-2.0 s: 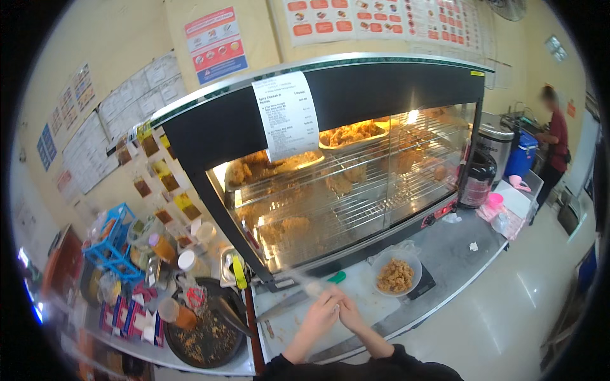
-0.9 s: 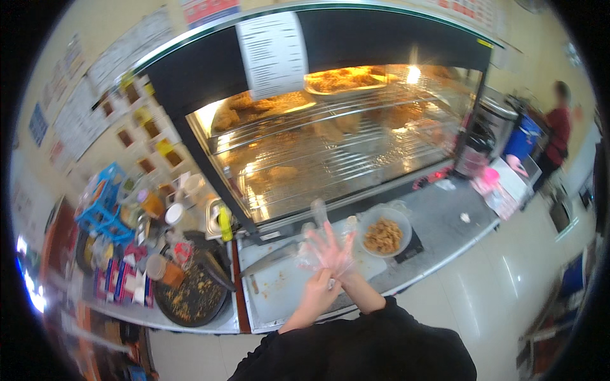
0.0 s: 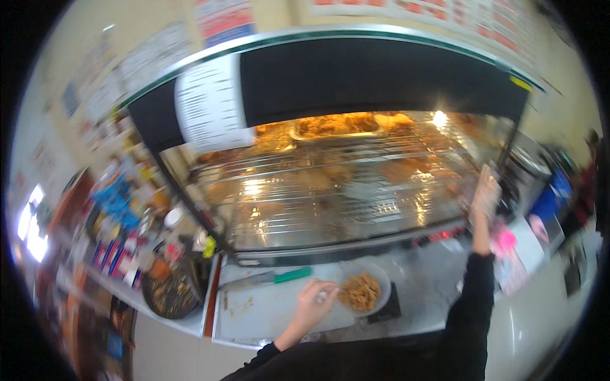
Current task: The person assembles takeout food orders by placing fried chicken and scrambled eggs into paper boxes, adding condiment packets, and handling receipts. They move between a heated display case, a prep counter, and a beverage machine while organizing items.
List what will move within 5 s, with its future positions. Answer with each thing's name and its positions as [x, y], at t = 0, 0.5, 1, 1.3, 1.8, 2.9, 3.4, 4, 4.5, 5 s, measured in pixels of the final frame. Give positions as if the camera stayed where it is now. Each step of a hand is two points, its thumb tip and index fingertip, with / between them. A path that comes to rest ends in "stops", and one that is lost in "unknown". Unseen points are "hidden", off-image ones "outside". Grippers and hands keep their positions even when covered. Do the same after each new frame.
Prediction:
sliding glass door with red handle: [443, 176] [401, 173] [351, 180] stops
fried chicken piece: hidden hidden hidden hidden hidden hidden hidden hidden [449, 207] [161, 294]
small crumpled white paper: [321, 297] [314, 302] [298, 313] [293, 324] [300, 329] [301, 328] [306, 329] [334, 330] [209, 323] [137, 299]
left hand: [335, 290]/[333, 286] [327, 293]/[325, 290] [311, 303]/[309, 301] [305, 316]/[303, 314] [312, 325]/[310, 322] [312, 322]/[311, 319] [316, 325]/[316, 322] [341, 327]/[342, 324] [324, 318]/[322, 316] [137, 292]/[133, 292]
right hand: [481, 172]/[485, 169] [458, 186]/[457, 183] [417, 205]/[417, 193] [431, 218]/[424, 223] [432, 237]/[418, 242] [448, 223]/[427, 239] [444, 225]/[447, 215] [431, 154]/[435, 149] [450, 210]/[443, 185] [164, 294]/[153, 285]

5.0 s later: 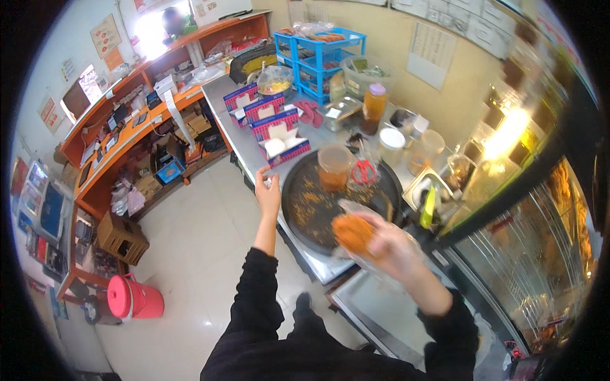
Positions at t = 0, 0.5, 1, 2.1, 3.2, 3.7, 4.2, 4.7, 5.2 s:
fried chicken piece: [355, 233] [298, 140] [290, 143] stops
fried chicken piece: hidden hidden hidden hidden [507, 352] [306, 133] [222, 113] [195, 127] [193, 129]
left hand: [277, 174]/[269, 168] [276, 163]/[271, 155] [278, 162]/[275, 156] [350, 315]/[347, 311] [240, 183]/[240, 181] [236, 155]/[236, 153] [174, 144]/[177, 148] [187, 241]/[187, 245] [171, 177]/[171, 180]
right hand: [375, 248]/[353, 214] [298, 142]/[300, 138] [296, 177]/[294, 146] [564, 293]/[568, 288] [500, 359]/[519, 337] [297, 112]/[302, 115] [204, 98]/[219, 103] [189, 113]/[192, 122] [195, 122]/[193, 126]

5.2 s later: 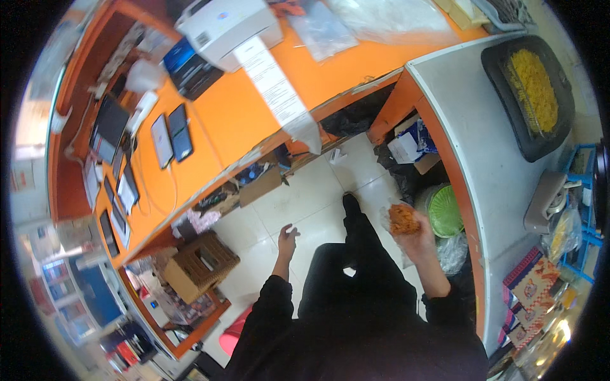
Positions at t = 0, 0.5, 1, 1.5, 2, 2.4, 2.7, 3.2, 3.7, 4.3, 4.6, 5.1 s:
fried chicken piece: [403, 219] [394, 238] [397, 318] [477, 357] [530, 295] stops
pink and blue takeout box: [526, 306] [526, 306] [526, 306] [526, 306] [528, 296] [532, 282] [527, 308] stops
left hand: [296, 229]/[291, 224] [336, 215]/[332, 207] [280, 220]/[277, 221] [482, 323]/[493, 319] [509, 301]/[521, 286] [504, 290]/[518, 275] [508, 302]/[515, 295] outside outside unknown
right hand: [418, 214]/[401, 207] [402, 232]/[394, 229] [404, 320]/[403, 305] [476, 364]/[484, 349] [533, 298]/[533, 290] [530, 289]/[540, 294] [501, 366]/[521, 349] outside outside unknown

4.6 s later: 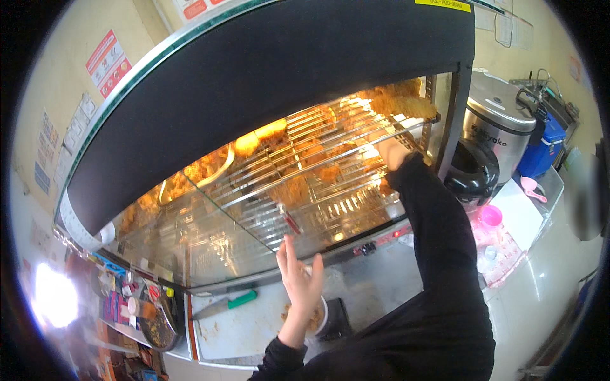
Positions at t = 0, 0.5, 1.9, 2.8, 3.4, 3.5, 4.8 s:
sliding glass door with red handle: [243, 219] [301, 196] [321, 213] stops
fried chicken piece: hidden [421, 229] [329, 312] [146, 356] [95, 297] [99, 299] [116, 309]
small crumpled white paper: hidden hidden [314, 347] outside [119, 333] hidden hidden
left hand: [317, 257]/[285, 234] [374, 228]/[358, 200] [326, 343]/[315, 338] outside/[157, 380] [119, 329]/[116, 327] [118, 321]/[114, 317] [127, 322]/[125, 321]
right hand: [348, 139]/[343, 122] [443, 211]/[412, 206] [346, 298]/[323, 299] [148, 347]/[142, 353] [93, 292]/[95, 298] [95, 295]/[100, 302] [120, 307]/[120, 306]

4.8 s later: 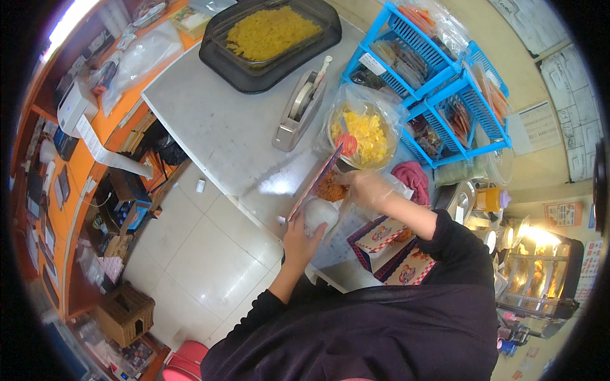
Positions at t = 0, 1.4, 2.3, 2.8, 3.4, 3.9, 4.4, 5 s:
pink and blue takeout box: [320, 198] [318, 200] [319, 200] [334, 206] stops
small crumpled white paper: hidden hidden hidden hidden hidden [449, 341] [485, 293] [488, 280]
left hand: [325, 226]/[302, 205] [327, 223]/[304, 205] [325, 224]/[307, 202] [384, 306]/[402, 297] [436, 345]/[443, 344] [450, 343]/[453, 342] [486, 293]/[487, 292] [487, 285]/[488, 278]
right hand: [349, 190]/[337, 180] [329, 195]/[330, 180] [339, 184]/[340, 170] [381, 294]/[384, 282] [427, 347]/[421, 341] [442, 340]/[441, 338] [476, 318]/[486, 313] [467, 342]/[468, 338]

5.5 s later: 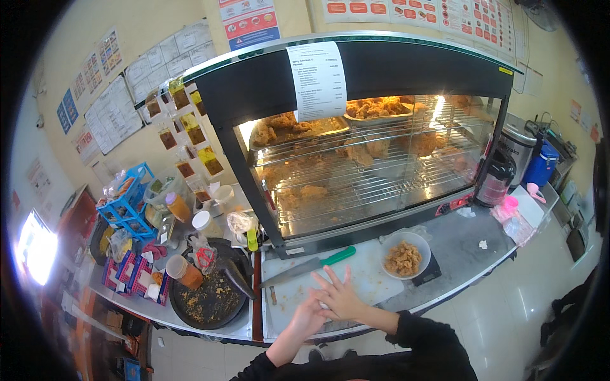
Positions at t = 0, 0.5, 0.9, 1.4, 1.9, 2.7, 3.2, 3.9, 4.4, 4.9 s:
white printed order receipt: [318, 81] [318, 81] [318, 81] [318, 81] [318, 81] [158, 366] [98, 341] [82, 272] [87, 253] [92, 245]
small crumpled white paper: [256, 283] [299, 337] [313, 348] hidden hidden hidden hidden hidden hidden hidden
left hand: [311, 291]/[328, 288] [292, 317]/[291, 330] [313, 337]/[315, 330] [270, 224]/[246, 214] [266, 201]/[236, 191] [172, 355]/[182, 334] [107, 333]/[113, 321] [93, 269]/[99, 258] [99, 251]/[107, 245] [104, 242]/[113, 238]
right hand: [313, 310]/[307, 290] [361, 124]/[373, 109] [402, 140]/[411, 124] [409, 127]/[425, 114] [393, 116]/[397, 105] [209, 359]/[186, 347] [143, 354]/[132, 336] [116, 293]/[111, 276] [113, 275]/[112, 264] [113, 269]/[115, 259]

